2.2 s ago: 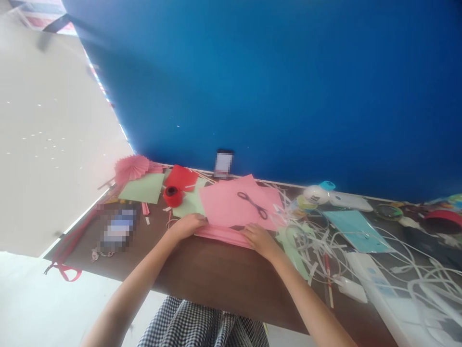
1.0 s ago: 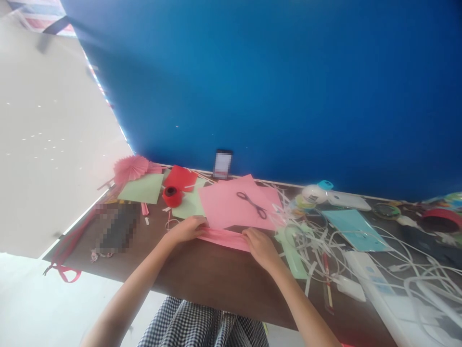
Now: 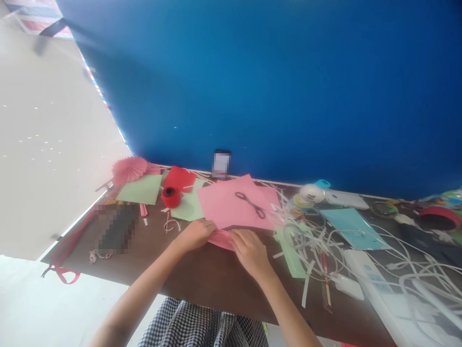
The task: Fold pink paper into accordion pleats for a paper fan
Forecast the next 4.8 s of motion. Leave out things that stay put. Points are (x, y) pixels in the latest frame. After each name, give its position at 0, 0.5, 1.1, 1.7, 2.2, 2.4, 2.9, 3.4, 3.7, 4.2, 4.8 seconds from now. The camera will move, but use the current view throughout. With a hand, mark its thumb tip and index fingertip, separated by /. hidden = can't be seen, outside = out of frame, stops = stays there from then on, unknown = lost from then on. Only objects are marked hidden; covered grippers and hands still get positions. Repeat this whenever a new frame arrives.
pleated pink paper with green edges: (222, 239) (222, 238) (228, 224) (226, 239) (225, 242) (220, 245) (219, 247) (218, 250) (218, 246) stops
left hand: (215, 230)/(213, 233) (214, 230)/(215, 234) (211, 228)/(203, 216) (221, 223)/(226, 220) (222, 222)/(229, 220) (222, 221)/(229, 219) (223, 224)/(231, 216) (226, 227)/(233, 219) (224, 225)/(229, 217) (222, 224)/(230, 218) (224, 229)/(232, 217)
right hand: (235, 239)/(230, 234) (235, 234)/(233, 237) (243, 236)/(237, 230) (235, 232)/(234, 224) (232, 225)/(229, 217) (235, 219)/(238, 208) (233, 215)/(232, 216) (231, 215)/(231, 215) (233, 215)/(231, 215) (232, 216)/(232, 217) (233, 217)/(234, 219)

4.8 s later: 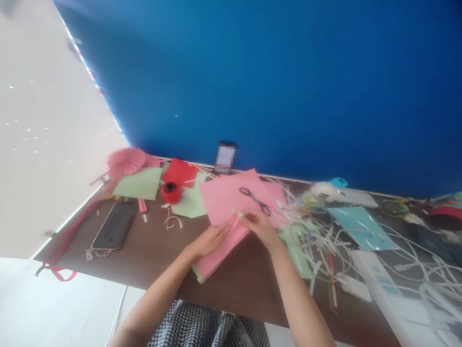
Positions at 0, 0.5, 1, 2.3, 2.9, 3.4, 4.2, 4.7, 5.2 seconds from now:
pleated pink paper with green edges: (222, 248) (216, 242) (226, 232) (230, 224) (229, 225) (231, 223) stops
left hand: (231, 230)/(239, 217) (231, 235)/(241, 231) unknown
right hand: (241, 217)/(240, 219) (242, 233)/(237, 218) (252, 229)/(251, 225) (253, 227)/(254, 225) (255, 227)/(255, 224) (256, 226)/(256, 220) stops

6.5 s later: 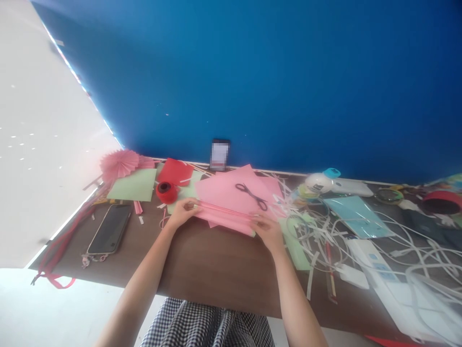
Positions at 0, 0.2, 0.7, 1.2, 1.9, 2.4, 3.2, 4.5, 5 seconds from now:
pleated pink paper with green edges: (226, 218) (227, 218) (228, 215) (224, 216) (224, 220) (221, 220) (220, 222) (214, 215) (215, 213)
left hand: (201, 210)/(199, 205) (202, 213)/(200, 207) (203, 211)/(199, 201) (206, 213)/(203, 199) (214, 213)/(213, 204) (215, 214)/(216, 206) (213, 211)/(215, 208) (213, 210)/(213, 206) (212, 210)/(209, 204)
right hand: (250, 223)/(249, 220) (251, 221)/(250, 220) (253, 220)/(253, 216) (231, 220)/(228, 215) (229, 216)/(226, 211) (225, 219)/(223, 209) (224, 219)/(221, 214) (221, 223)/(214, 219) (225, 224)/(222, 211)

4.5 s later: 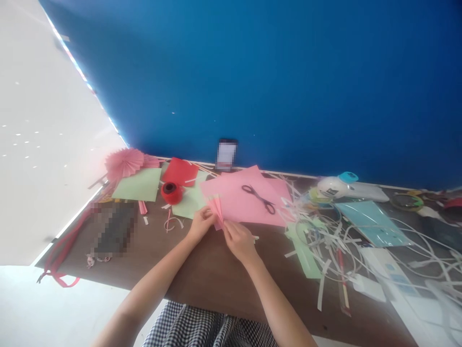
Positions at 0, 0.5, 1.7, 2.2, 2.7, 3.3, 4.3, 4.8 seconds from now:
pleated pink paper with green edges: (220, 218) (221, 216) (221, 218) (223, 207) (228, 206) (229, 208) stops
left hand: (219, 213)/(220, 208) (219, 213)/(215, 206) (215, 210)/(212, 203) (206, 202)/(204, 198) (207, 208)/(198, 193) (205, 213)/(206, 207) (204, 209)/(206, 212) (206, 214)/(206, 209)
right hand: (228, 226)/(221, 222) (232, 227)/(228, 214) (233, 226)/(224, 217) (244, 216)/(250, 207) (249, 218)/(254, 210) (253, 217)/(253, 212) (257, 219)/(256, 217) (256, 220)/(257, 216)

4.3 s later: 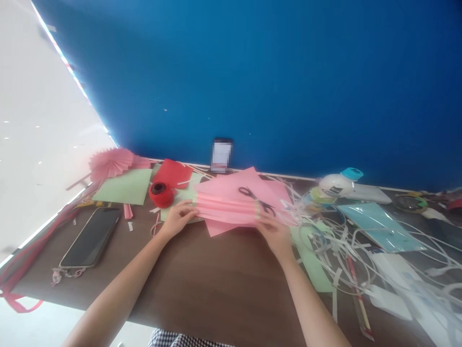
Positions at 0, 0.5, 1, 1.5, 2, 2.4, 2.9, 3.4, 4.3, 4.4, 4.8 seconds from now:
pleated pink paper with green edges: (227, 210) (227, 210) (227, 209) (227, 215) (228, 217) (227, 217) (226, 219) stops
left hand: (196, 212)/(199, 215) (198, 217)/(199, 212) (196, 212)/(199, 214) (201, 219)/(203, 221) (209, 229)/(210, 225) (212, 230)/(208, 230) (210, 228)/(209, 229) (213, 234)/(213, 231) (206, 229)/(207, 230) (205, 229)/(207, 231) (198, 221)/(202, 220)
right hand: (255, 222)/(255, 220) (254, 223)/(255, 219) (255, 221)/(256, 220) (241, 230)/(239, 222) (236, 230)/(232, 232) (235, 230)/(232, 232) (236, 233)/(232, 235) (237, 232)/(233, 234) (241, 236)/(236, 239) (240, 236)/(237, 240) (242, 230)/(239, 231)

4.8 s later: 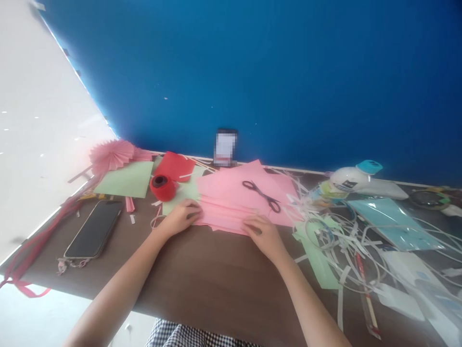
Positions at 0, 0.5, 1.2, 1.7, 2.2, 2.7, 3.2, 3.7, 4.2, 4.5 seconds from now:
left hand: (200, 215)/(205, 214) (197, 218)/(201, 218) (203, 219)/(204, 222) (204, 221)/(206, 224) (204, 226)/(208, 227) (204, 227)/(207, 227) (204, 223)/(206, 227) (201, 217)/(204, 222) (195, 216)/(202, 222) (195, 217)/(204, 217)
right hand: (245, 225)/(242, 225) (252, 226)/(250, 228) (239, 224)/(239, 226) (236, 227)/(237, 233) (238, 234)/(234, 235) (238, 232)/(236, 237) (242, 231)/(241, 235) (250, 232)/(248, 235) (258, 227)/(255, 232) (258, 227)/(250, 228)

